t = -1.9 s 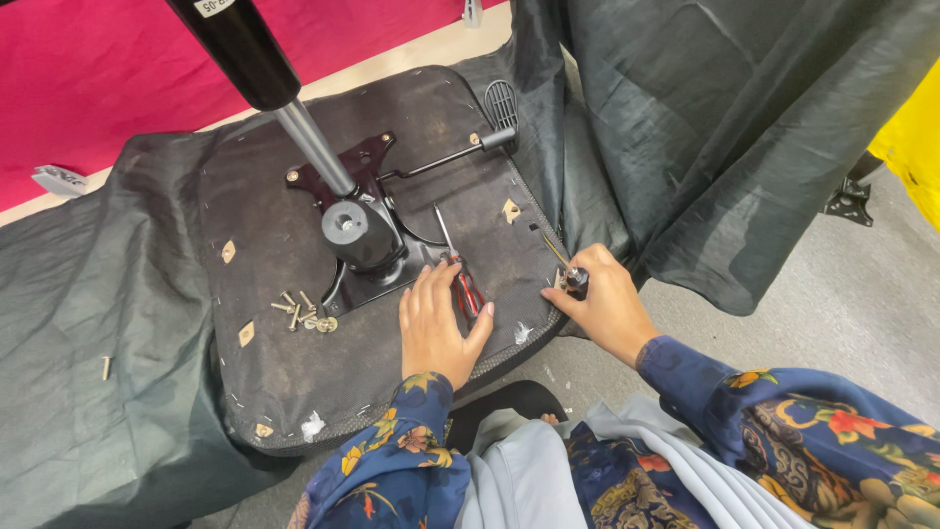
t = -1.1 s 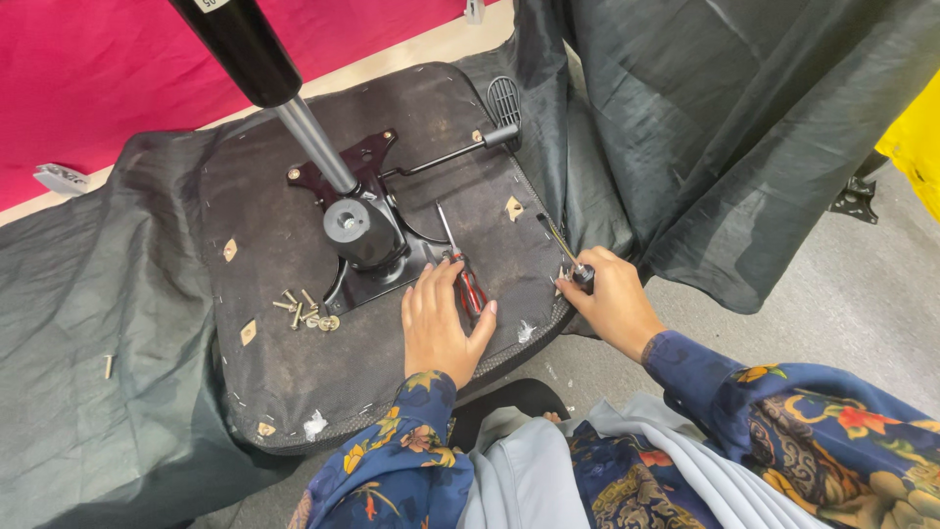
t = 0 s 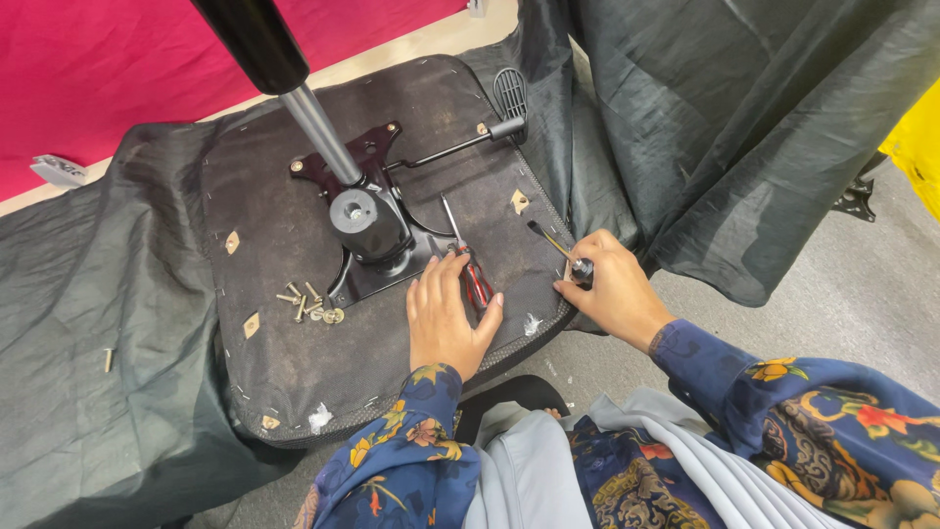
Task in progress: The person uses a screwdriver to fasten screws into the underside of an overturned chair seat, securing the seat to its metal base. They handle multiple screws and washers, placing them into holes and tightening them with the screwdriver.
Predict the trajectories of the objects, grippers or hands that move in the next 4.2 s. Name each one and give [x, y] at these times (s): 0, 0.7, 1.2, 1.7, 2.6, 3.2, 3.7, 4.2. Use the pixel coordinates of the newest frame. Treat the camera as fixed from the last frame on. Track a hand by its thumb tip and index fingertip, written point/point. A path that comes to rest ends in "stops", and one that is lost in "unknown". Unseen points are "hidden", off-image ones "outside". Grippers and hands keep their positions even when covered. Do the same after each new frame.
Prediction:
black-handled screwdriver: [574, 263] [583, 262] [586, 260] [601, 262] [452, 308] [397, 324] [398, 340] [397, 330]
silver screw: [561, 275] [568, 271] [569, 271] [573, 268] [419, 331] [373, 341] [353, 319] [353, 319]
left hand: [498, 300]/[462, 256] [499, 301]/[462, 257] [499, 299]/[463, 256] [502, 297]/[464, 255] [358, 361]/[342, 335] [332, 382]/[288, 328] [336, 370]/[292, 313] [335, 367]/[294, 307]
right hand: [563, 283]/[574, 268] [569, 283]/[575, 270] [574, 280]/[579, 272] [578, 275]/[591, 268] [431, 331]/[448, 328] [400, 344]/[398, 325] [398, 361]/[399, 338] [393, 354]/[398, 328]

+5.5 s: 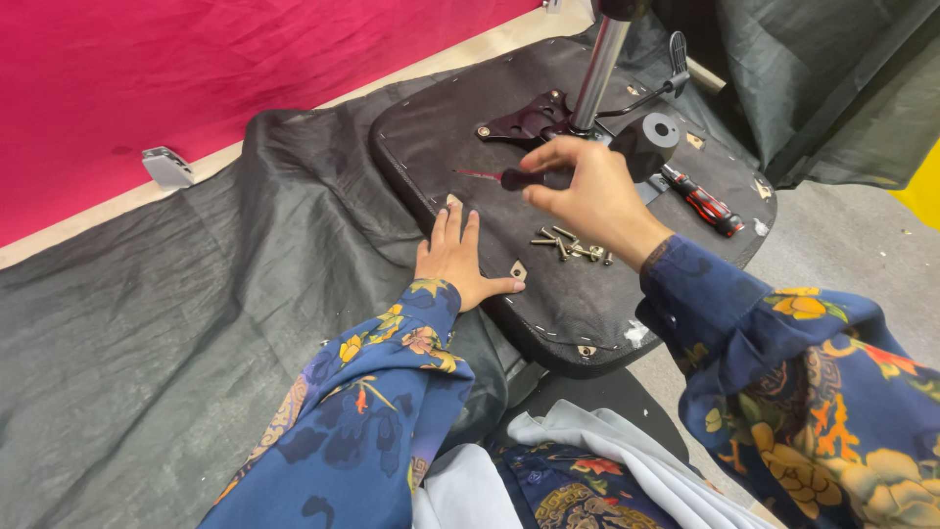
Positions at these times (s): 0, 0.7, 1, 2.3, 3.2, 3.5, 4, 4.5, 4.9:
black-handled screwdriver: [511, 179] [478, 157] [476, 153] [466, 145] [456, 135] [452, 132] [444, 139] [449, 141] [456, 143]
left hand: [520, 289]/[467, 210] [522, 279]/[470, 208] [523, 278]/[472, 207] [454, 201]/[448, 191] [453, 198]/[446, 185] [452, 203]/[443, 186] [451, 208]/[444, 189] [455, 194]/[446, 194] [452, 195]/[443, 197]
right hand: [528, 192]/[529, 160] [483, 149]/[489, 129] [481, 146]/[486, 126] [463, 108]/[481, 105] [445, 113]/[464, 80] [442, 112]/[455, 80] [445, 136]/[439, 113] [437, 124]/[446, 106] [455, 133]/[448, 95]

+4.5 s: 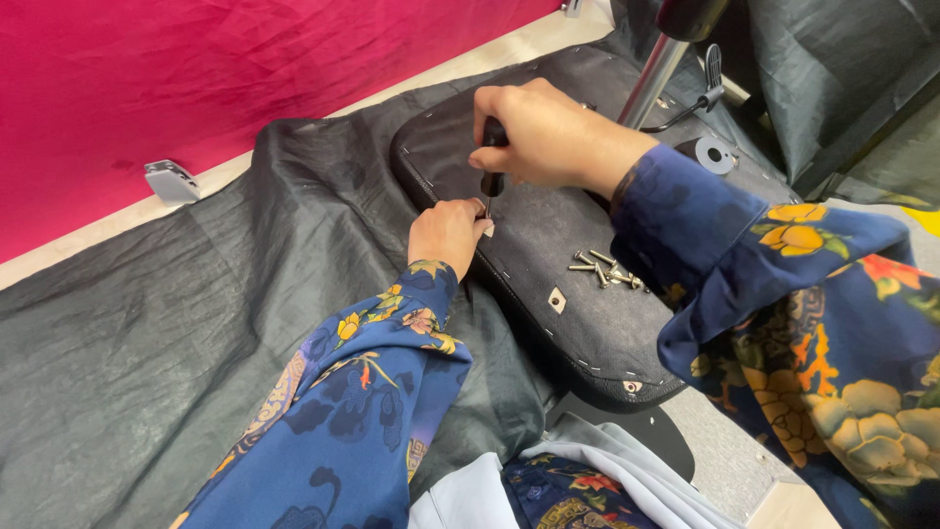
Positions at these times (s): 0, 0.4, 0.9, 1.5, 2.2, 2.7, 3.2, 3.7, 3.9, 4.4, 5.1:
left hand: [489, 222]/[479, 222] [486, 224]/[476, 225] [480, 232]/[471, 228] [480, 230]/[478, 225] [509, 261]/[466, 202] [506, 261]/[468, 204] [494, 247]/[479, 218] stops
right hand: [480, 162]/[490, 141] [498, 170]/[491, 128] [491, 169]/[466, 140] [481, 173]/[471, 142] [482, 157]/[496, 128] [486, 156]/[498, 123] [491, 147]/[494, 126] [495, 149]/[499, 129] [487, 149]/[500, 123] [494, 169]/[481, 133] [482, 147]/[495, 113]

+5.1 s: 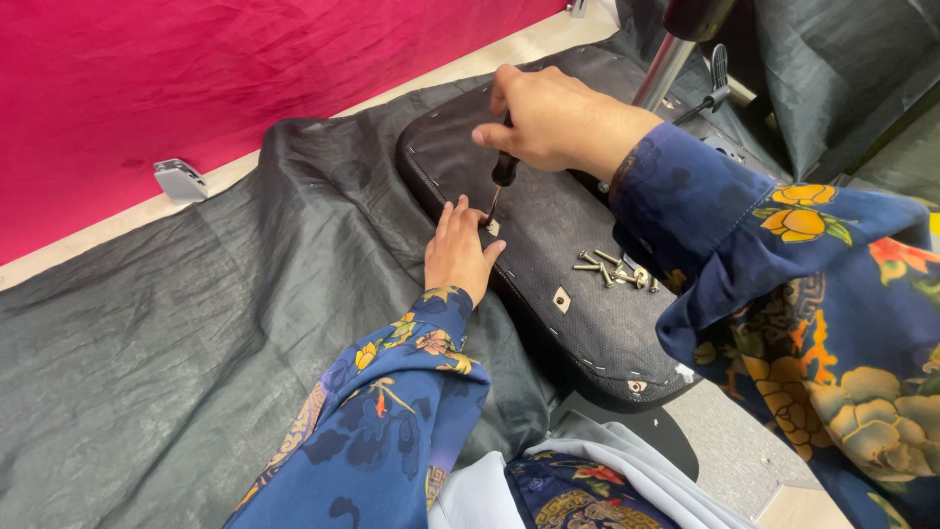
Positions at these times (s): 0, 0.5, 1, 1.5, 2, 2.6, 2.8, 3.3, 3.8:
left hand: [501, 246]/[482, 220] [500, 246]/[481, 220] [498, 245]/[479, 219] [497, 245]/[478, 219] [496, 245]/[477, 217] [498, 246]/[481, 217] [497, 244]/[480, 216] [487, 233]/[482, 218] [485, 224]/[483, 216]
right hand: [487, 146]/[500, 112] [486, 147]/[499, 116] [480, 152]/[488, 118] [481, 158]/[485, 127] [495, 160]/[490, 121] [487, 149]/[499, 116] [495, 149]/[496, 123] [488, 151]/[485, 129] [492, 136]/[494, 109]

